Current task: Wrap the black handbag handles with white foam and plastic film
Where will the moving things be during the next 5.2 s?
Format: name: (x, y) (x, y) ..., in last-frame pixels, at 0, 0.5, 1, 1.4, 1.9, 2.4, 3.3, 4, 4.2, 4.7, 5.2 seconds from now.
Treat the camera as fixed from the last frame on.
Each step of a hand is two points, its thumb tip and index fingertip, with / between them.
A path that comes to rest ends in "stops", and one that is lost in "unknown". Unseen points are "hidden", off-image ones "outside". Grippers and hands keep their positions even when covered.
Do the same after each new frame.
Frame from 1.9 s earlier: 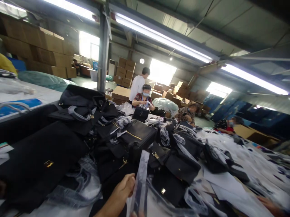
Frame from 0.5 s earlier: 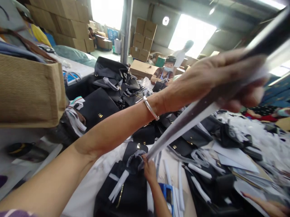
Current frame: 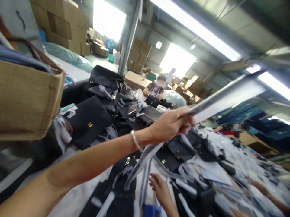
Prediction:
black bag strap in plastic film: (190, 113) (229, 161) (262, 177) (276, 176) outside outside outside outside outside outside outside
left hand: (194, 120)/(192, 129) (220, 167)/(210, 175) (262, 191)/(251, 195) (270, 188)/(263, 195) outside/(289, 206) outside (264, 208)/(261, 214) outside outside outside outside
right hand: (150, 179)/(149, 176) (250, 174)/(235, 159) outside/(269, 179) outside outside outside outside unknown

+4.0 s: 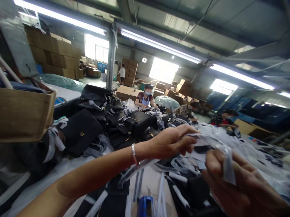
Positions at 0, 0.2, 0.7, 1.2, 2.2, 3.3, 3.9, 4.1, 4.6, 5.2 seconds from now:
black bag strap in plastic film: (206, 140) (194, 142) (183, 141) (169, 155) (155, 156) (170, 166) (170, 167) (167, 170) (164, 175) (160, 169)
left hand: (197, 141)/(199, 143) (192, 142)/(188, 153) (180, 144)/(183, 155) (169, 151)/(174, 164) (157, 151)/(164, 151) (170, 168)/(175, 163) (167, 165)/(171, 171) (165, 169)/(168, 172) (161, 174)/(166, 175) (158, 171)/(163, 171)
right hand: (225, 167)/(219, 167) (205, 150)/(199, 145) (184, 148)/(182, 145) (175, 166)/(169, 165) (174, 175)/(168, 165) (175, 169)/(174, 170) (174, 170)/(175, 171) (165, 171)/(173, 161) (168, 172)/(166, 170) (168, 169)/(167, 169)

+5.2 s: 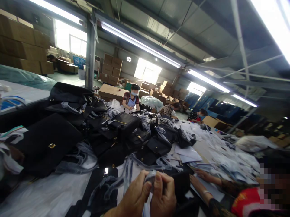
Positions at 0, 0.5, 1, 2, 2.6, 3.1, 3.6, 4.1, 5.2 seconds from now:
black bag strap in plastic film: (151, 178) (148, 182) (148, 188) (143, 185) (142, 185) (138, 186) (132, 186) (122, 179) (117, 178)
left hand: (150, 181)/(155, 180) (150, 183)/(154, 184) (146, 194)/(148, 188) (143, 189)/(144, 192) (141, 184)/(143, 185) (138, 192)/(141, 188) (127, 192)/(131, 189) (121, 182)/(123, 187) (114, 174)/(118, 177)
right hand: (160, 177)/(158, 176) (153, 178)/(153, 173) (143, 190)/(146, 180) (150, 180)/(151, 176) (147, 181)/(146, 177) (140, 183)/(140, 178) (128, 184)/(131, 179) (123, 178)/(128, 175) (122, 173)/(126, 174)

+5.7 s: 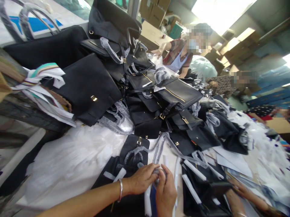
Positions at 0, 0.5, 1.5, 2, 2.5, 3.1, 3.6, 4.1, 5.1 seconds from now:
black bag strap in plastic film: (158, 174) (156, 169) (148, 162) (147, 162) (145, 169) (142, 171) (144, 170) (144, 172) (144, 174)
white foam sleeve: (148, 201) (148, 201) (148, 201) (148, 201) (148, 201) hidden hidden (143, 193) (141, 189)
left hand: (158, 175)/(163, 170) (152, 170)/(155, 169) (146, 160)/(149, 162) (146, 162)/(150, 159) (143, 170)/(148, 166) (142, 168)/(142, 176) (149, 172)/(146, 174) (145, 170)/(142, 171) (147, 183)/(146, 186)
right hand: (162, 172)/(161, 166) (156, 167)/(157, 163) (150, 161)/(152, 158) (150, 161)/(150, 158) (146, 170)/(147, 162) (142, 176)/(145, 167) (144, 182)/(145, 170) (147, 189)/(150, 179) (147, 199)/(147, 187)

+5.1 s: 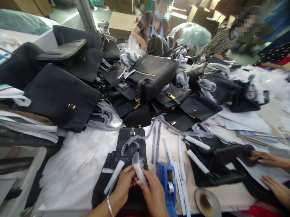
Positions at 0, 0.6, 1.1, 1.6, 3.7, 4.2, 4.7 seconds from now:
black bag strap in plastic film: (136, 160) (136, 160) (135, 163) (135, 164) (138, 167) stops
white foam sleeve: (140, 175) (145, 177) (141, 182) (139, 183) (141, 184) (140, 185) (140, 193)
left hand: (140, 168)/(141, 171) (139, 168)/(139, 170) (140, 171)/(141, 172) (139, 175)/(142, 174) (144, 177)/(144, 178) (141, 178)/(143, 180) (141, 183)/(143, 184)
right hand: (141, 181)/(141, 171) (148, 187)/(147, 183) (146, 186)/(143, 186) (143, 189)/(142, 180) (146, 189)/(146, 182) (146, 206)/(143, 202) (143, 216)/(141, 210)

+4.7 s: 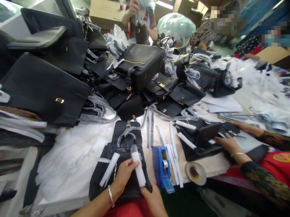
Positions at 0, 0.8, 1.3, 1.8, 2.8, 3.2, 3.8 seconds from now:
black bag strap in plastic film: (134, 150) (137, 157) (138, 158) (137, 158) (135, 159) (135, 162) (134, 162)
white foam sleeve: (139, 169) (142, 178) (140, 178) (139, 178) (137, 175) (136, 181) (135, 179)
left hand: (139, 161)/(141, 163) (142, 173)/(144, 169) (141, 173)/(143, 169) (138, 173)/(142, 168) (134, 167)/(138, 171) (135, 170)/(140, 174) (134, 169)/(137, 171)
right hand: (143, 187)/(141, 183) (148, 199)/(141, 185) (146, 191)/(139, 173) (145, 188)/(145, 179) (137, 181)/(139, 171) (136, 187)/(141, 167) (136, 186)/(138, 166)

